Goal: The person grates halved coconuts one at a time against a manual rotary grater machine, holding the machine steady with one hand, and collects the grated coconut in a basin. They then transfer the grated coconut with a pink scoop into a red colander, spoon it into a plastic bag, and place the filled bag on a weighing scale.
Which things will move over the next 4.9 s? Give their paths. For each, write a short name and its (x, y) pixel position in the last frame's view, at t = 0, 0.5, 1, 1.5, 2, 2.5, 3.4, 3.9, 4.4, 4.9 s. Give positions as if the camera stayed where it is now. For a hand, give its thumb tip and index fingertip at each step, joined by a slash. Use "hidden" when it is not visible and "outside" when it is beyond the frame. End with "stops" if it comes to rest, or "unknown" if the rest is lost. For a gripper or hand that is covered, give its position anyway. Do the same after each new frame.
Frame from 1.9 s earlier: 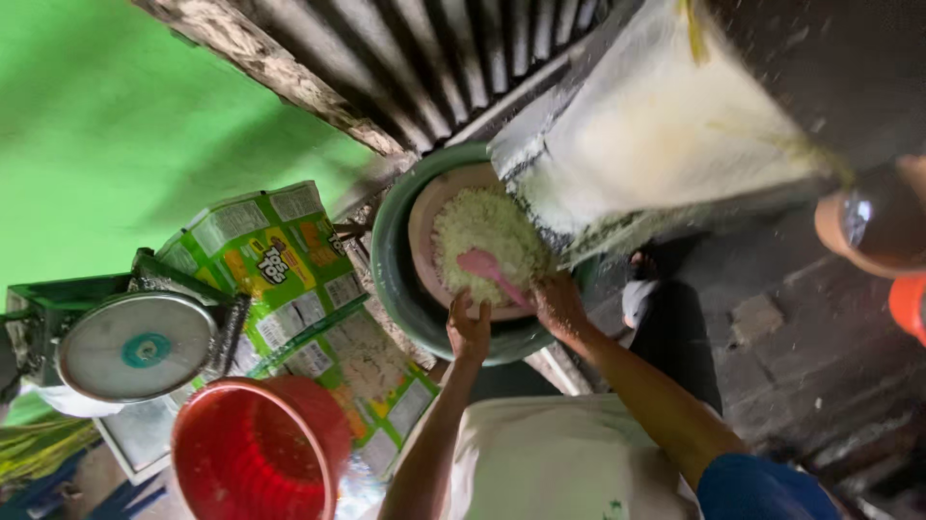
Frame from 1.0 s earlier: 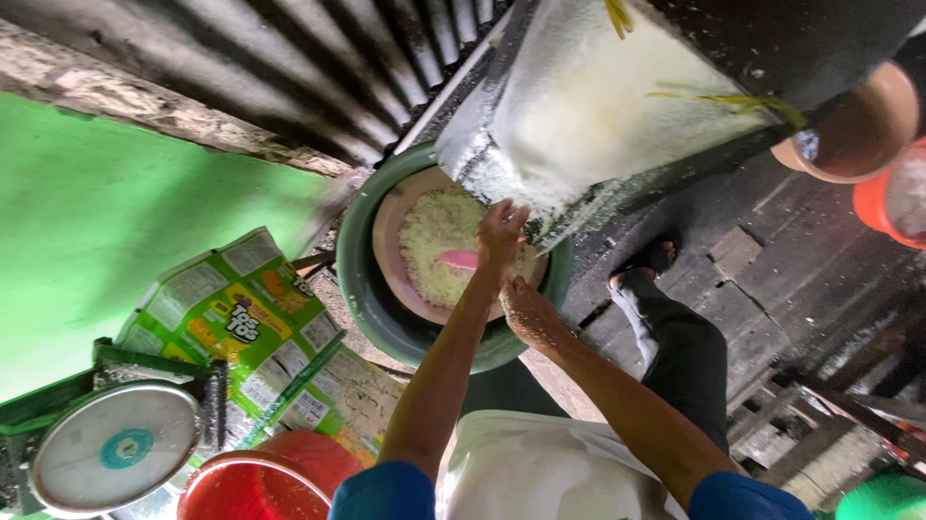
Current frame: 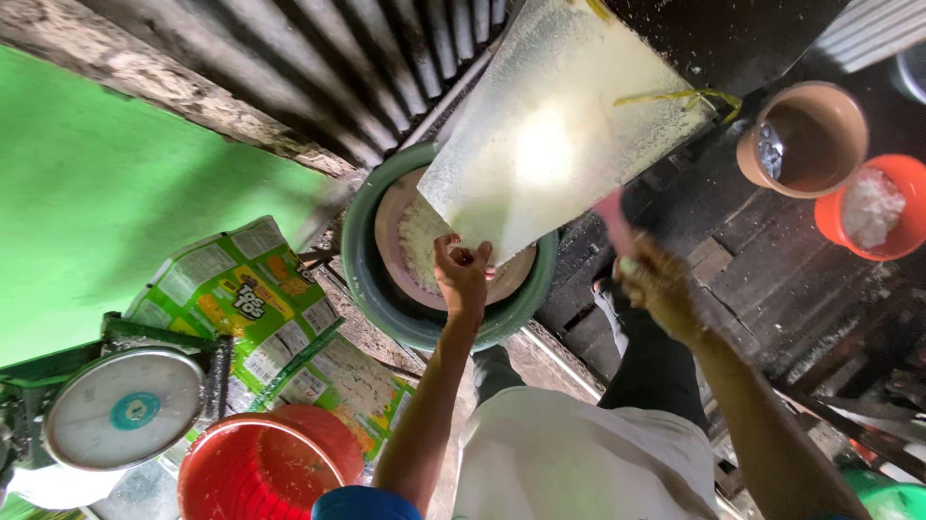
pink plastic scoop: (613, 220) (560, 246) (619, 129) (499, 228) (478, 234) hidden hidden hidden hidden hidden
translucent plastic chute cover: (557, 130) (559, 124) (558, 132) (561, 126) (561, 132) (569, 146) (579, 142) (584, 145) (587, 139) (591, 138)
left hand: (489, 246)/(464, 236) (498, 236)/(450, 207) (492, 247)/(452, 215) (492, 244)/(453, 211) (484, 246)/(449, 214) (488, 257)/(454, 223) (487, 252)/(457, 219) stops
right hand: (626, 260)/(614, 245) (556, 278)/(558, 238) (606, 196)/(609, 209) (540, 258)/(538, 246) (509, 264)/(507, 263) (537, 156)/(541, 140) (530, 167)/(540, 151) (491, 224)/(498, 207) (530, 168)/(542, 150) (544, 142)/(559, 124)

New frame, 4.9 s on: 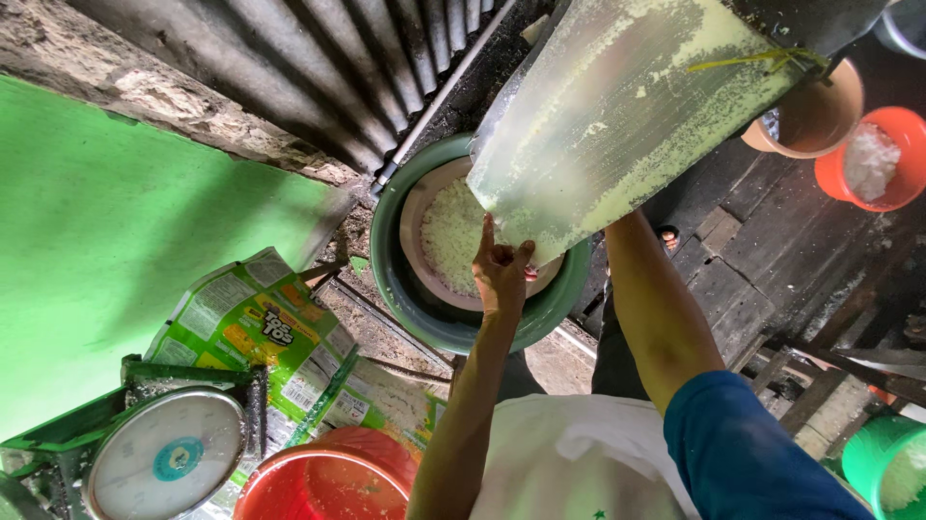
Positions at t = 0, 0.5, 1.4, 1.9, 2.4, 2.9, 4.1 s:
pink plastic scoop: hidden hidden (495, 252) (497, 229) (478, 242) (516, 237) (541, 240)
pink basin of grated coconut: (466, 234) (466, 234) (477, 229) (473, 230) (473, 232) (473, 231) (448, 269)
translucent plastic chute cover: (622, 118) (623, 123) (611, 89) stops
left hand: (529, 245)/(489, 214) (530, 247)/(491, 216) (463, 276)/(419, 270) (466, 278)/(412, 276) (425, 256)/(388, 261) (405, 219)/(384, 206) (351, 296)/(338, 293)
right hand: (574, 128)/(587, 107) (560, 161)/(574, 139) (509, 289)/(501, 273) (524, 264)/(511, 251) (502, 276)/(494, 255) (526, 278)/(528, 286) (541, 311)/(532, 305)

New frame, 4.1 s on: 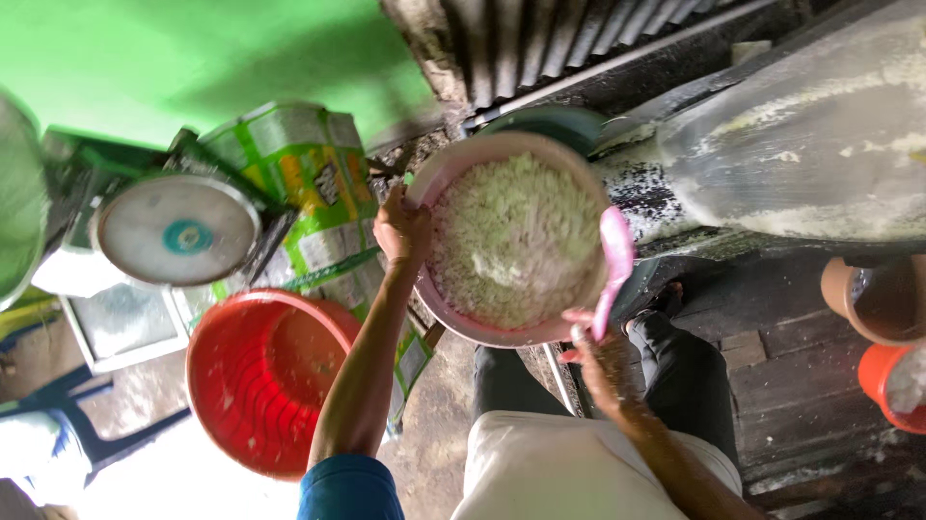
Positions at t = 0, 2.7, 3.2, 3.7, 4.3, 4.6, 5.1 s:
pink plastic scoop: (616, 264) hidden hidden hidden (530, 222) (684, 273) (627, 281)
pink basin of grated coconut: (514, 238) (32, 133) (30, 137) outside stops
red plastic basin: (275, 381) (275, 381) (275, 381) (275, 381) (395, 288) (496, 202) (564, 227)
left hand: (420, 208)/(411, 198) outside outside outside (330, 350)/(327, 336) (452, 238)/(420, 187) (513, 246)/(485, 210)

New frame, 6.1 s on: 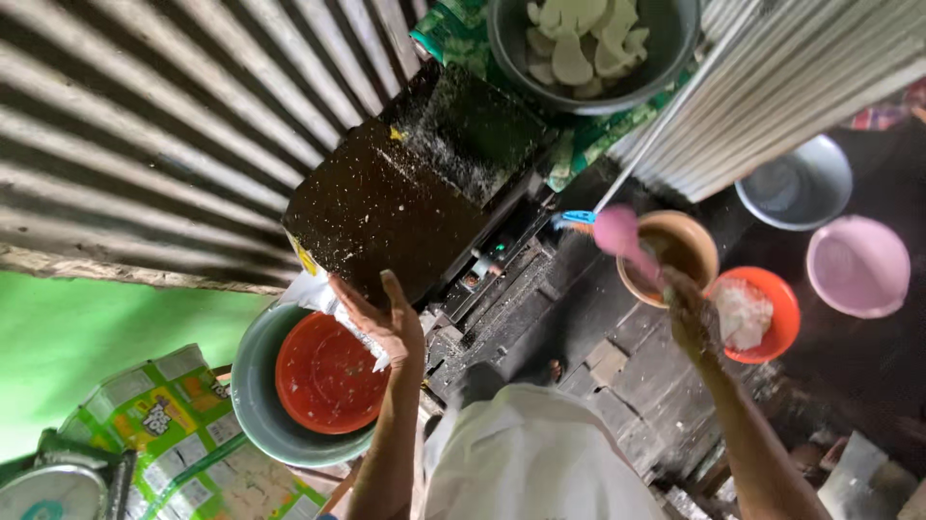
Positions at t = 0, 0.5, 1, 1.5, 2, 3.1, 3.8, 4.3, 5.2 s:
pink plastic scoop: (627, 241) (523, 107) (505, 95) hidden hidden hidden hidden hidden (515, 92)
left hand: (385, 275)/(330, 277) (378, 272)/(319, 285) (346, 257)/(297, 284) (342, 262)/(304, 285) (338, 263)/(299, 289) (336, 261)/(299, 291) (337, 261)/(302, 292) (337, 265)/(302, 292) (328, 262)/(292, 295)
right hand: (660, 289)/(659, 273) (582, 114)/(571, 100) (505, 89)/(499, 91) (491, 110)/(485, 107) (452, 137)/(444, 143) (467, 151)/(464, 161) (462, 140)/(459, 157) (450, 144)/(447, 160) (528, 83)/(519, 80)

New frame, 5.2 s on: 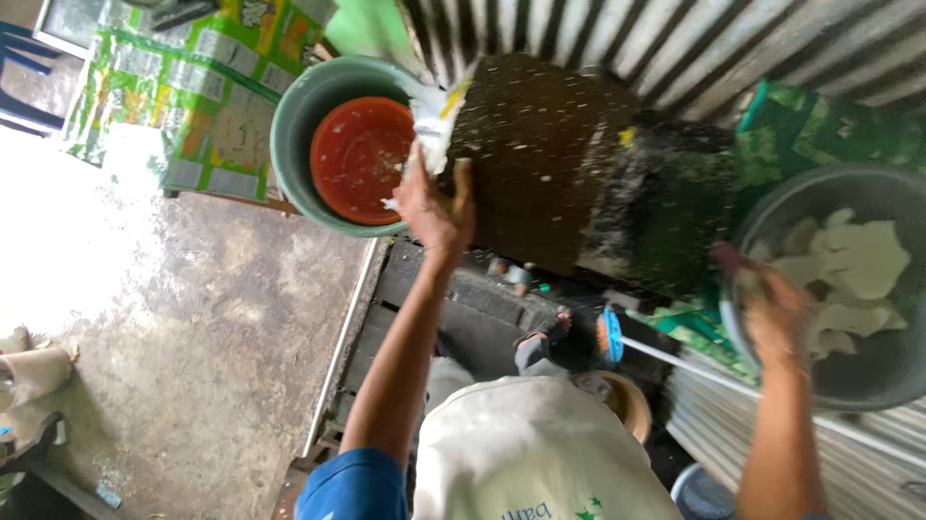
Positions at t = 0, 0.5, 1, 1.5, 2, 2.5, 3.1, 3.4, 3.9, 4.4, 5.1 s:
pink plastic scoop: (731, 263) (703, 382) (652, 366) (443, 348) (352, 237) (490, 207) (478, 194) (418, 204) (534, 203) hidden hidden
translucent plastic chute cover: (437, 123) (437, 123) (437, 123) (437, 123) (432, 188) (406, 193) (417, 200) (428, 203) (440, 214) (446, 219) (461, 230)
left hand: (462, 161)/(414, 139) (406, 208)/(399, 202) (427, 191)/(424, 200) (447, 187)/(458, 198) (390, 185)/(379, 185) (358, 186)/(345, 187) (347, 184)/(338, 184) stops
right hand: (746, 276)/(747, 263) (670, 396)/(674, 399) (604, 390)/(609, 391) (430, 376)/(434, 372) (323, 269)/(335, 263) (455, 213)/(454, 214) (433, 209)/(438, 213) (391, 209)/(395, 212) (471, 222)/(475, 226) (487, 231)/(492, 235) (478, 227)/(484, 230)

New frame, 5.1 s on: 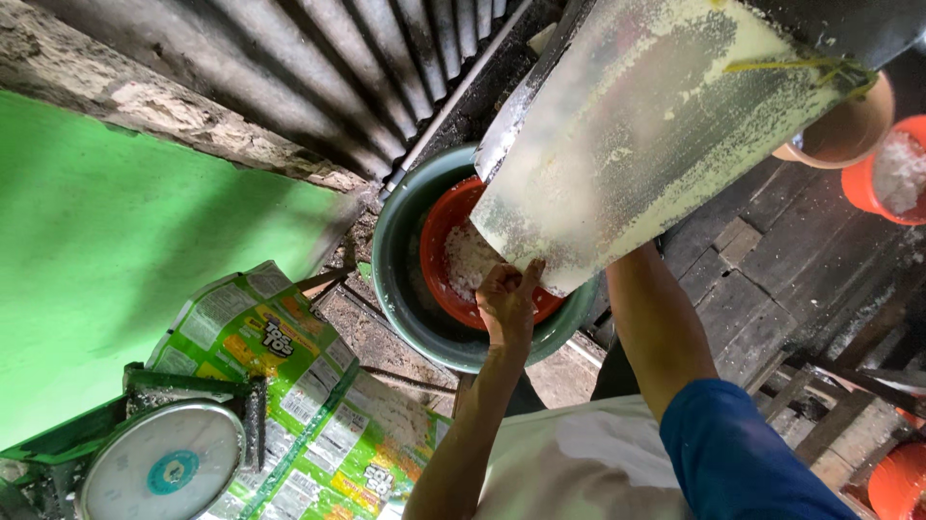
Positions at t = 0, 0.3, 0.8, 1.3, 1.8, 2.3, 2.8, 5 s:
pink plastic scoop: hidden hidden (618, 119) (522, 239) (516, 248) (511, 241) (483, 289) hidden
red plastic basin: (479, 257) (479, 257) (479, 257) (479, 257) (479, 257) (490, 242) (482, 247) (322, 441)
translucent plastic chute cover: (648, 130) (648, 132) (650, 129) (646, 127) (646, 105) stops
left hand: (536, 264)/(527, 279) (536, 265)/(525, 281) (538, 262)/(530, 279) (538, 257)/(527, 272) (508, 262)/(495, 259) (446, 287)/(437, 290) (439, 300)/(436, 295) unknown
right hand: (603, 137)/(598, 139) (587, 168)/(583, 167) (561, 204)/(555, 202) (521, 258)/(515, 252) (522, 265)/(513, 257) (534, 257)/(534, 236) (493, 298)/(490, 291) outside

